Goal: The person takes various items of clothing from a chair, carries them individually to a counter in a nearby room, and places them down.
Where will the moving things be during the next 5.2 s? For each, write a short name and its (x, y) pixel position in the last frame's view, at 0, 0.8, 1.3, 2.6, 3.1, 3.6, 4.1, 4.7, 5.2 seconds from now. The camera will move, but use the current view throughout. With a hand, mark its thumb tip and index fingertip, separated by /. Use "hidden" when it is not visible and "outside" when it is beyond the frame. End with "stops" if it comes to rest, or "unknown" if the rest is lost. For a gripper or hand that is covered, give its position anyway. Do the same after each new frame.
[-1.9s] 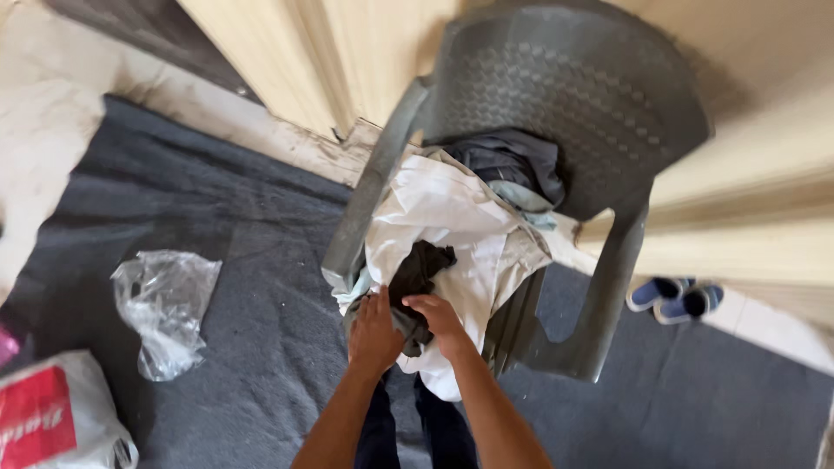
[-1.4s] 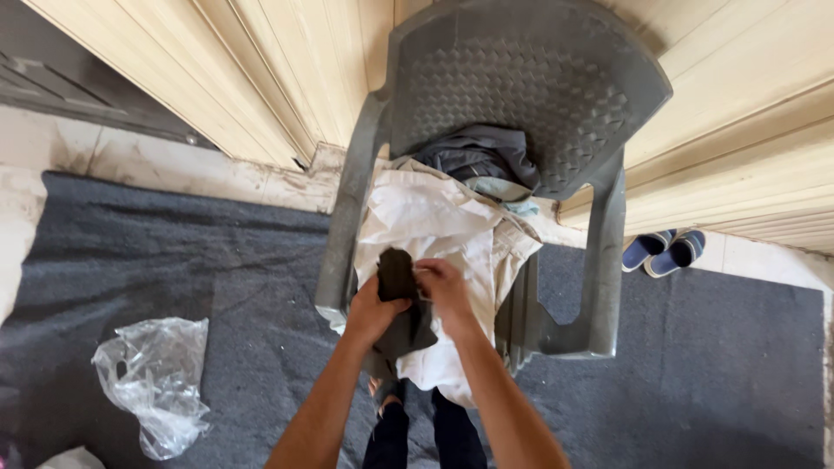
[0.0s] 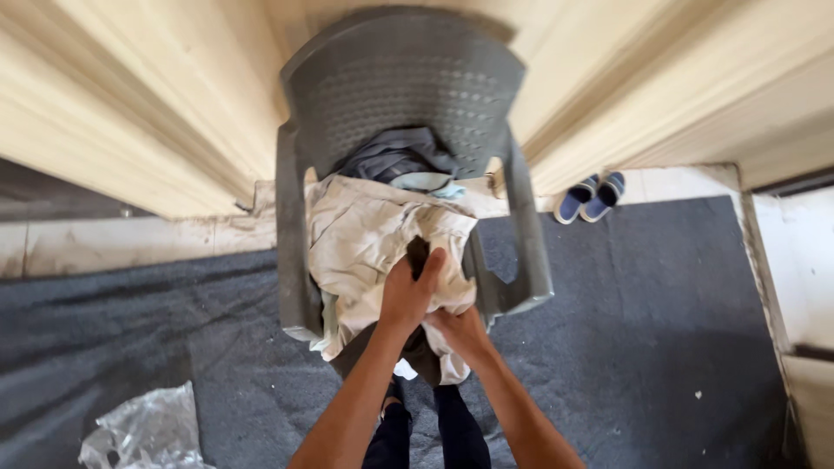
white garment bundled with dark cloth: (427, 289) (807, 451) outside outside outside outside outside outside outside
left hand: (438, 257)/(431, 268) outside outside outside outside outside outside outside outside
right hand: (427, 311)/(427, 293) (747, 465)/(725, 420) outside outside outside outside outside outside outside

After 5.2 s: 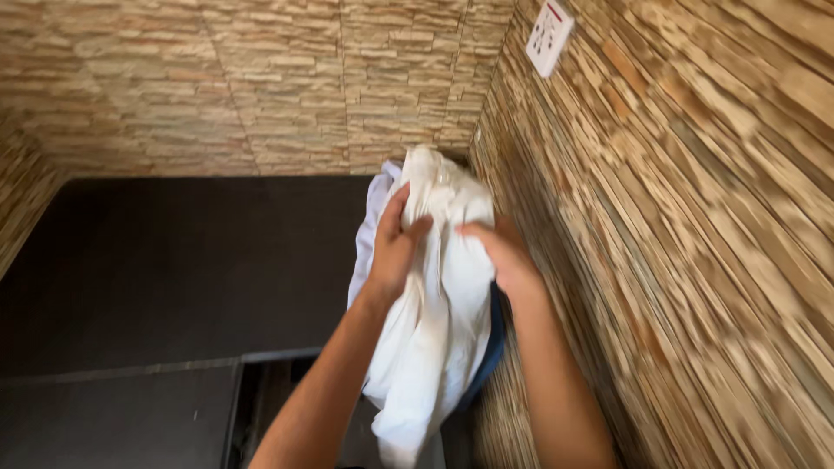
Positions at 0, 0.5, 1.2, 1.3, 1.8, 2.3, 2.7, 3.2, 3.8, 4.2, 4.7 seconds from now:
white garment bundled with dark cloth: (433, 300) (423, 239) (423, 235) (423, 235) (423, 235) (423, 235) hidden hidden hidden hidden hidden
left hand: (427, 220)/(414, 185) (404, 279)/(404, 252) (408, 250)/(412, 231) (409, 238)/(405, 207) (485, 340)/(508, 307) outside outside unknown
right hand: (460, 231)/(456, 220) (407, 277)/(433, 243) (414, 258)/(434, 233) (410, 261)/(435, 235) (480, 356)/(528, 347) outside outside unknown

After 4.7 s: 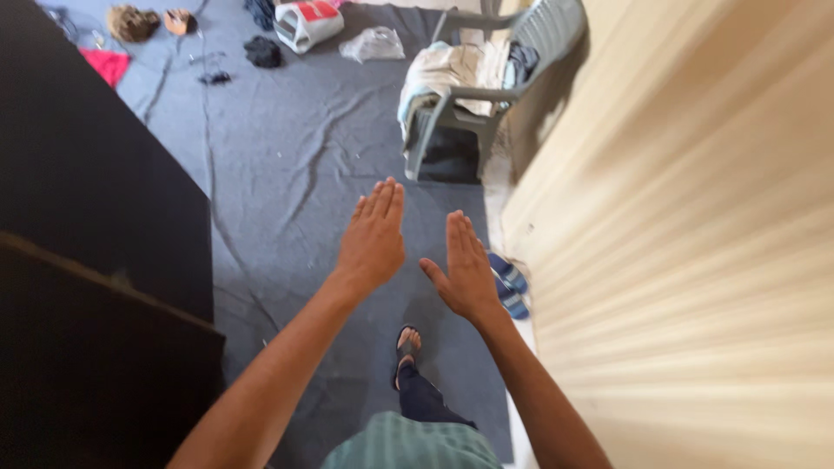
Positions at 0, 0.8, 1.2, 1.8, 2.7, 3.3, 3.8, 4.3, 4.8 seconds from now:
beige shorts: (450, 72) (450, 72) (450, 72) (450, 72) (469, 82) (443, 45) (441, 24) (390, 87) (433, 200)
left hand: (392, 227)/(394, 185) (398, 27)/(400, 5) outside (449, 5)/(463, 2) (453, 59)/(457, 60) (437, 25)/(437, 41) (430, 6)/(434, 17) (396, 71)/(417, 88) (441, 173)/(473, 191)
right hand: (424, 262)/(455, 215) (413, 51)/(432, 25) (434, 7)/outside (457, 16)/(473, 12) (459, 94)/(466, 107) (446, 42)/(447, 49) (431, 20)/(430, 32) (387, 82)/(390, 102) (420, 205)/(426, 215)

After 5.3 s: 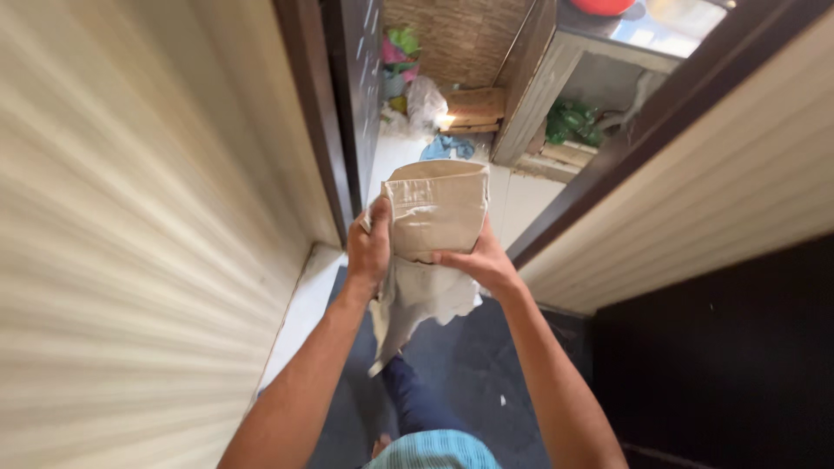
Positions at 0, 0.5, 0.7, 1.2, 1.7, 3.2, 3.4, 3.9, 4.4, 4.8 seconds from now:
beige shorts: (430, 248) (474, 69) (517, 39) outside outside outside outside outside stops
left hand: (385, 201)/(398, 204) (460, 54)/(457, 54) (504, 17)/(506, 14) outside outside outside outside outside outside outside
right hand: (437, 251)/(453, 207) (488, 46)/(504, 31) (534, 14)/(552, 3) outside (822, 49)/outside outside outside outside outside outside

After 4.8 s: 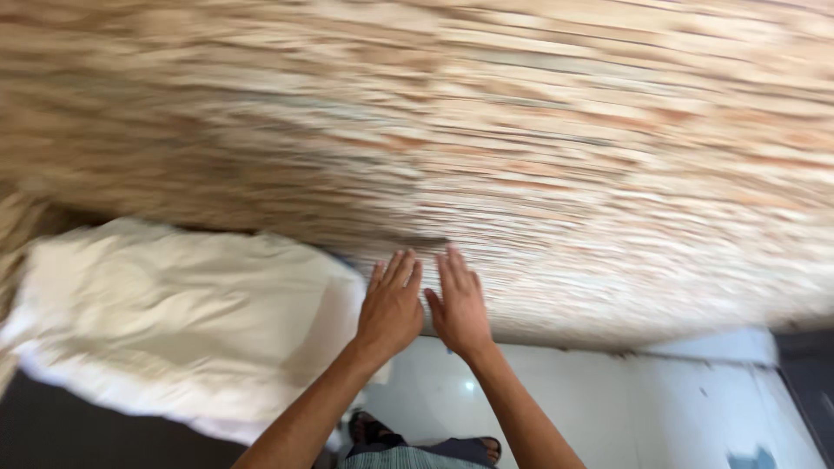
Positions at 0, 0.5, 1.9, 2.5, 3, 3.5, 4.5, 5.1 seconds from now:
left hand: (414, 296)/(416, 261) (706, 360)/(734, 325) outside outside outside outside outside outside
right hand: (427, 291)/(441, 254) (706, 369)/(761, 352) outside outside outside outside outside outside

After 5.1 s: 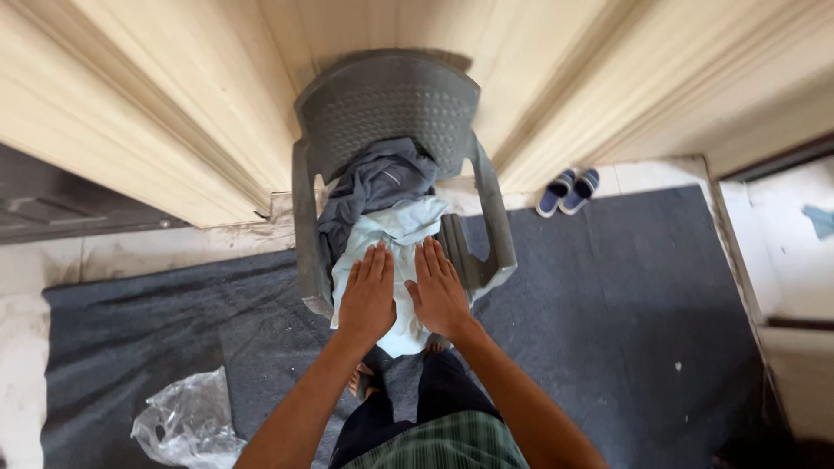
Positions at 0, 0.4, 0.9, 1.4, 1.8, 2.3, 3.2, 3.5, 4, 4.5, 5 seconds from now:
pale mint shirt: (395, 267) (395, 267) (395, 267) (390, 269) (392, 268) (396, 276) (415, 286) (469, 296) (650, 351) outside outside
left hand: (383, 294)/(385, 253) (381, 279)/(383, 246) (372, 274)/(373, 253) (372, 283)/(372, 276) (373, 255)/(374, 240) (394, 252)/(395, 235) (415, 263)/(413, 250) (491, 267)/(491, 243) (679, 337)/(664, 275) outside outside
right hand: (410, 283)/(421, 247) (391, 282)/(400, 249) (386, 271)/(391, 250) (396, 239)/(393, 237) (379, 241)/(387, 232) (398, 255)/(411, 236) (417, 285)/(425, 253) (482, 290)/(492, 263) (685, 361)/(709, 328) outside outside

